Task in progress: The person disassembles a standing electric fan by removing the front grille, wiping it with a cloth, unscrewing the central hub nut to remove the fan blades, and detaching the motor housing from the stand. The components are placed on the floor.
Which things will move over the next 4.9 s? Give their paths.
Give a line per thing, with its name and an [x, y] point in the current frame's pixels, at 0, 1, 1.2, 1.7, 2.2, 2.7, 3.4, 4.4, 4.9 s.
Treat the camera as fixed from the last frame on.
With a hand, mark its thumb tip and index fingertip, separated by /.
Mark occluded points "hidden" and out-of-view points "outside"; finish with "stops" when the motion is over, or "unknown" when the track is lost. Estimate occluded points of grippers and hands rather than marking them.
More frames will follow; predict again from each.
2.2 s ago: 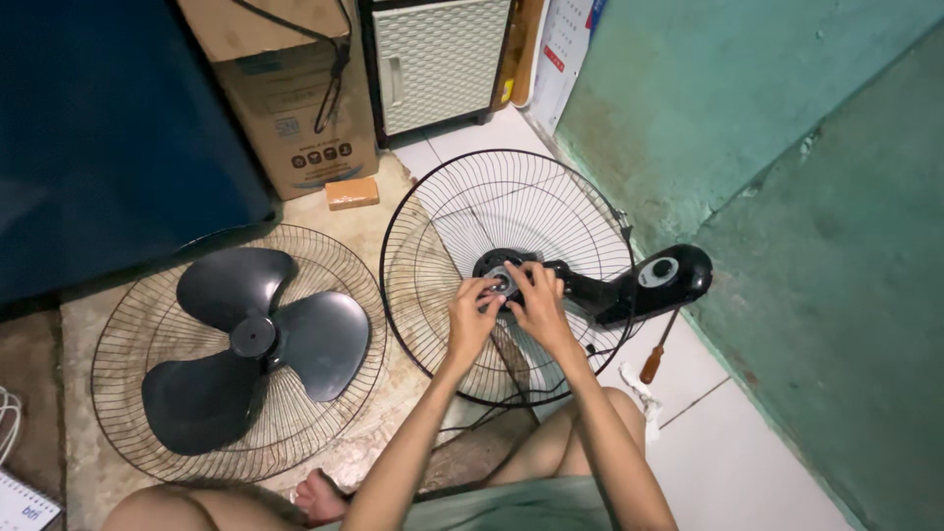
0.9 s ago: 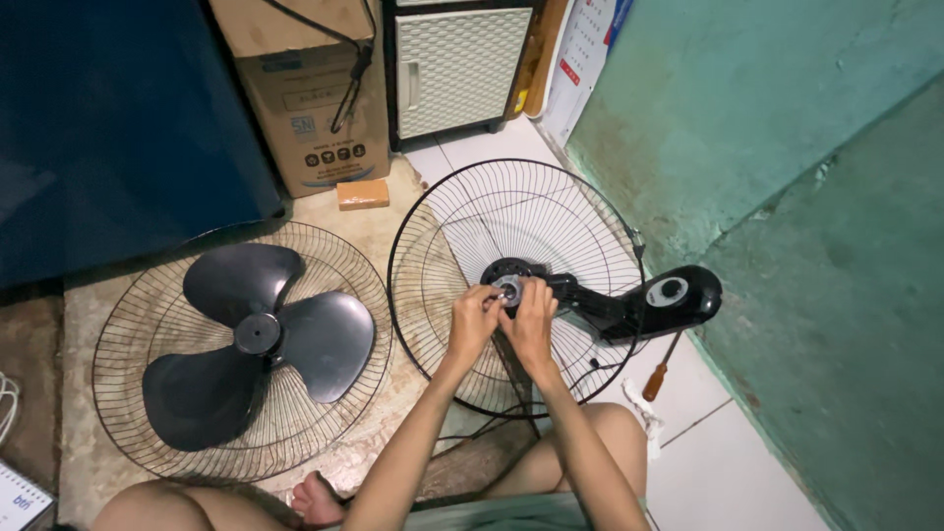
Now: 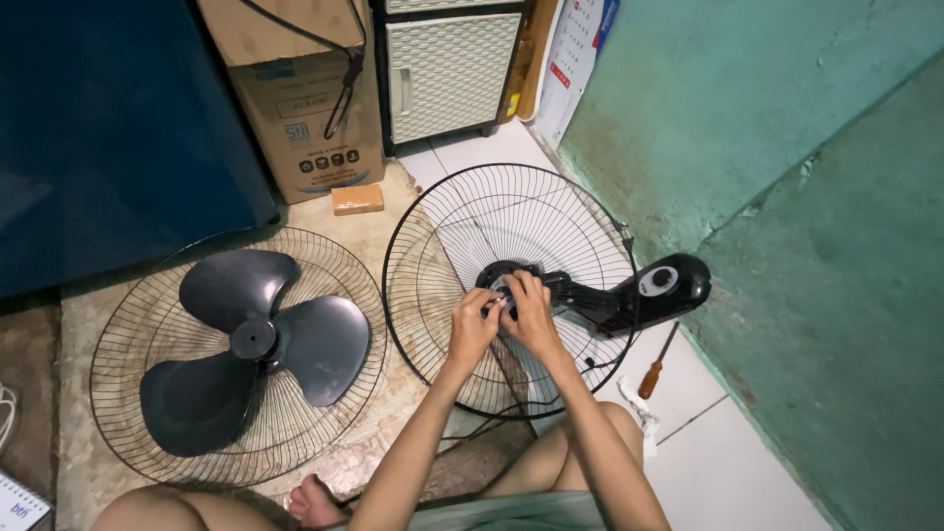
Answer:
left hand: [498, 303]/[498, 295] [478, 308]/[493, 281] [476, 306]/[490, 283] [494, 317]/[492, 292] [509, 326]/[491, 310] [477, 310]/[478, 294] [501, 309]/[490, 290] [444, 378]/[422, 338] [465, 360]/[455, 313]
right hand: [503, 313]/[506, 276] [502, 314]/[511, 279] [517, 309]/[508, 278] [529, 295]/[511, 275] [531, 294]/[516, 279] [517, 295]/[523, 279] [522, 310]/[498, 282] [521, 313]/[494, 288] [495, 316]/[514, 281]

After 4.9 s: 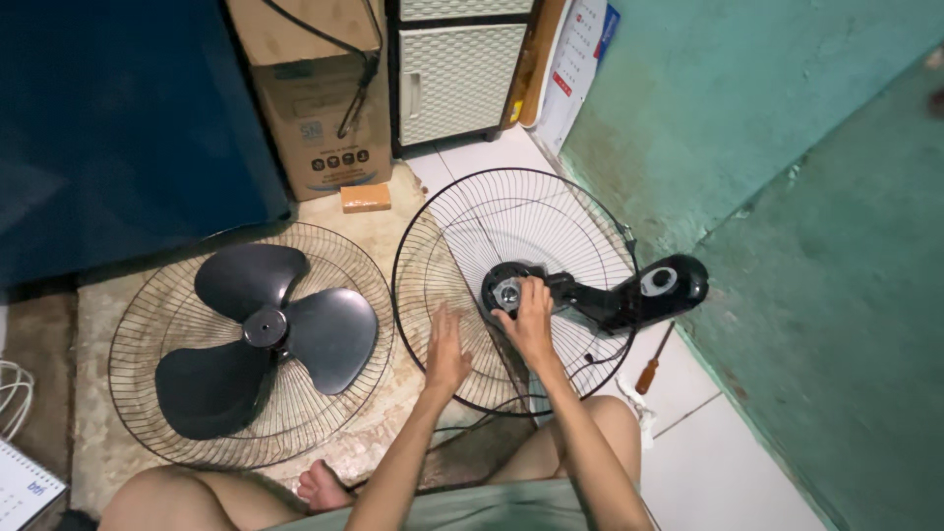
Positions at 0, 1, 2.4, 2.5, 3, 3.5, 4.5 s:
left hand: [469, 356]/[459, 310] [437, 363]/[405, 330] [432, 354]/[415, 329] [433, 353]/[416, 330] [447, 355]/[427, 331] stops
right hand: [499, 312]/[519, 278] [499, 315]/[517, 274] [536, 309]/[507, 282] [539, 308]/[506, 283] [517, 316]/[524, 275] [515, 318]/[525, 273] [525, 316]/[523, 271]

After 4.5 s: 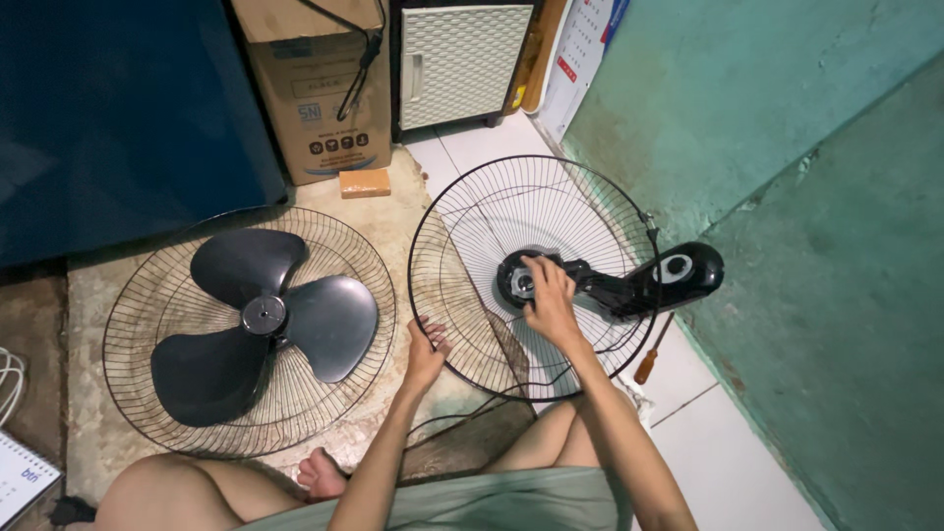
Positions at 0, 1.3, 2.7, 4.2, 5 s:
grey plastic lock nut: [522, 282] [525, 282] [446, 302] [271, 312] [271, 312]
right hand: [528, 306]/[527, 261] [513, 302]/[538, 263] [456, 322]/[445, 289] [688, 284]/[684, 275] [583, 302]/[599, 271]

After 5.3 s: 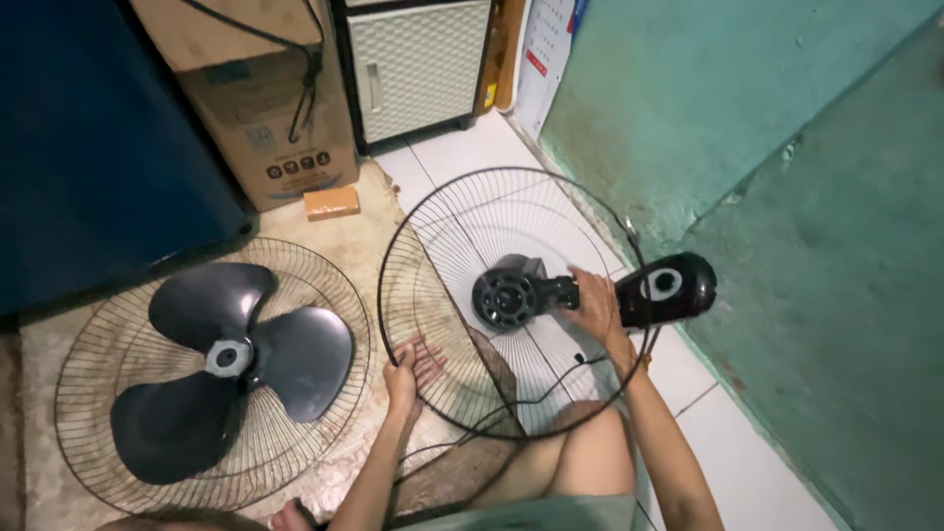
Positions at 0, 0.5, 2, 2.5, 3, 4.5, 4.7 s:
black-rimmed wire fan grille: [512, 301] [515, 296] [316, 273] [218, 342] [224, 356] [214, 355] [214, 355]
black fan motor with stand: [597, 296] [609, 289] [597, 284] [586, 285] [588, 287] [510, 263] [500, 270]
left hand: [408, 343]/[422, 337] [406, 342]/[418, 336] [175, 397]/[199, 378] [86, 463]/[105, 448] [101, 456]/[113, 449] [539, 277]/[501, 249] [542, 281]/[497, 254]
right hand: [558, 307]/[568, 277] [563, 292]/[577, 276] [556, 291]/[570, 272] [542, 294]/[558, 271] [543, 296]/[558, 272] [478, 297]/[492, 284] [458, 330]/[466, 312]

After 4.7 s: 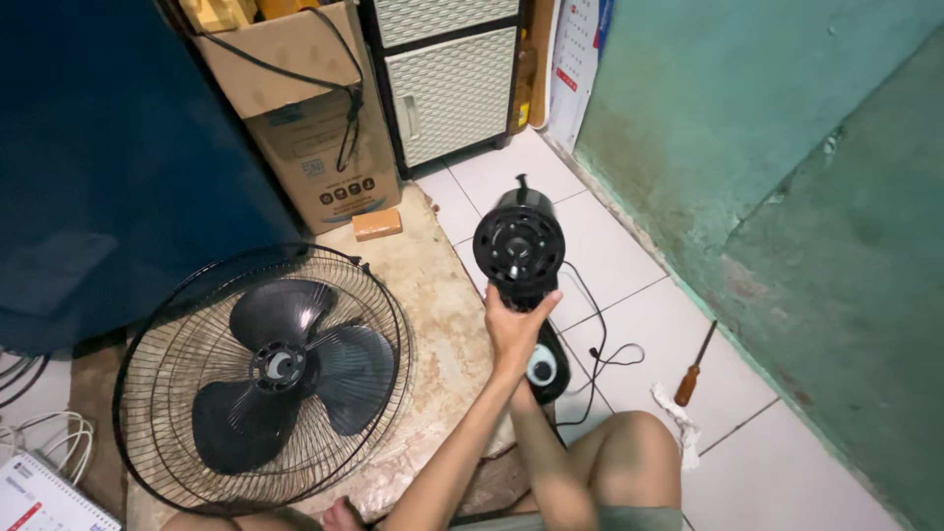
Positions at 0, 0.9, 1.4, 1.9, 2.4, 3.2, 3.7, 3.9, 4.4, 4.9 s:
black fan motor with stand: [525, 288] [496, 322] [495, 338] [487, 349] [487, 348] [471, 348] stops
left hand: [558, 295]/[516, 271] [519, 322]/[472, 305] [508, 337]/[472, 321] [506, 355]/[475, 336] [504, 353]/[470, 340] [497, 353]/[464, 340] stops
right hand: [484, 346]/[492, 329] [478, 370]/[479, 343] [496, 376]/[490, 345] [525, 259]/[515, 256] [516, 260]/[505, 250] [461, 315]/[461, 306] [449, 320]/[464, 311] [449, 318]/[460, 311] [460, 322]/[439, 301] [440, 315]/[465, 315]

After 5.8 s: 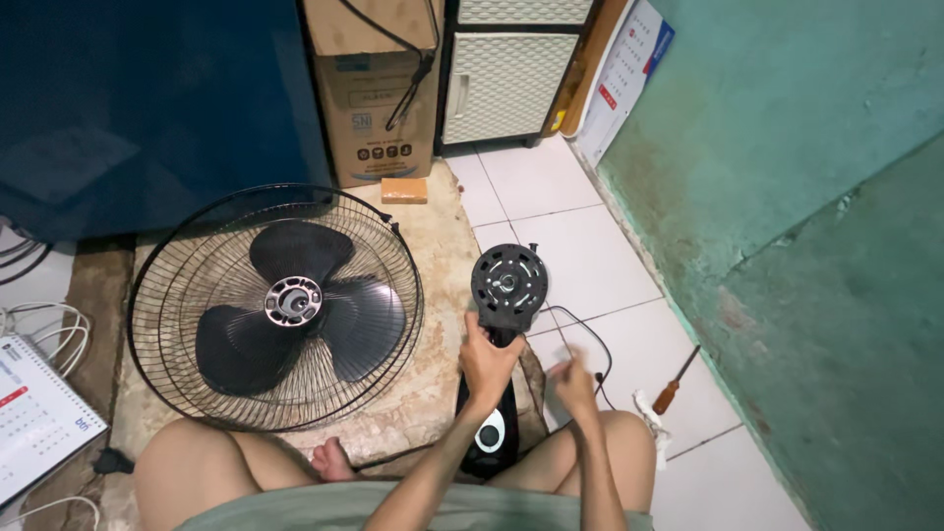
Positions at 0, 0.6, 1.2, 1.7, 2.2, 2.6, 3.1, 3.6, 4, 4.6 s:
black fan motor with stand: [503, 327] [503, 323] [539, 302] [541, 312] [529, 300] [524, 308] [538, 311] [531, 308] [542, 307] [542, 311]
left hand: [520, 335]/[485, 316] [522, 326]/[485, 309] [559, 315]/[521, 294] [524, 317]/[466, 256] [500, 299]/[481, 223] [498, 311]/[487, 232] [523, 313]/[499, 247] [517, 313]/[487, 246] [516, 318]/[492, 251] [514, 323]/[489, 255]
right hand: [543, 368]/[551, 349] [487, 355]/[495, 343] [544, 312]/[544, 301] [534, 339]/[532, 318] [507, 330]/[504, 304] [507, 336]/[506, 308] [530, 338]/[528, 314] [524, 326]/[521, 310] [588, 373]/[623, 345] [623, 328]/[628, 328]

